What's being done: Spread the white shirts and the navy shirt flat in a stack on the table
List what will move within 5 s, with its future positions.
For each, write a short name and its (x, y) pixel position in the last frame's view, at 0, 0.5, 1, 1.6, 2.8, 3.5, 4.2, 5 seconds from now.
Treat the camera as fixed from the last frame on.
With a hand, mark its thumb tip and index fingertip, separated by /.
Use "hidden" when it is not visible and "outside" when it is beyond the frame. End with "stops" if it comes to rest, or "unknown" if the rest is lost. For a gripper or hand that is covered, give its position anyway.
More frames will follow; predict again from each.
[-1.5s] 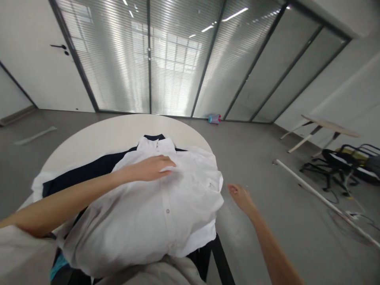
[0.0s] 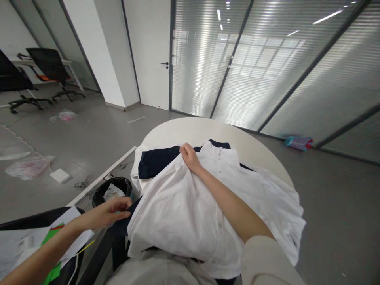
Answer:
white button-up shirt: (205, 207) (205, 207) (205, 207) (204, 207) (202, 201) (203, 201) (204, 172) (211, 168)
navy shirt: (159, 162) (159, 162) (159, 162) (159, 162) (159, 162) (159, 162) (161, 165) (197, 228)
left hand: (132, 212)/(128, 215) (149, 211)/(144, 213) unknown
right hand: (180, 147)/(180, 153) (176, 153)/(177, 158) (176, 153)/(176, 158) (187, 151)/(185, 153) (231, 147)/(232, 146) (227, 170)/(231, 163) (224, 141)/(229, 138) (265, 188)/(265, 188)

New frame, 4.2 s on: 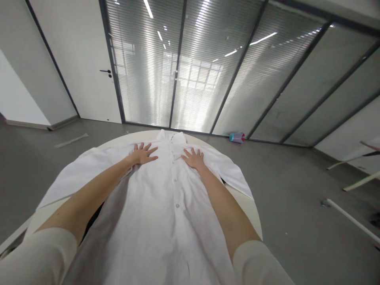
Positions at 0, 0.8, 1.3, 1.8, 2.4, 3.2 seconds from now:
white button-up shirt: (166, 198) (168, 202) (166, 204) (162, 216) (161, 227) (163, 210)
navy shirt: (94, 219) outside stops
left hand: (157, 158)/(157, 148) outside/(141, 244) outside/(101, 270) outside outside (111, 255)/(115, 220)
right hand: (182, 156)/(185, 150) (228, 204)/(228, 203) (248, 248)/(251, 249) (251, 281)/(243, 267) outside (216, 240)/(220, 219)

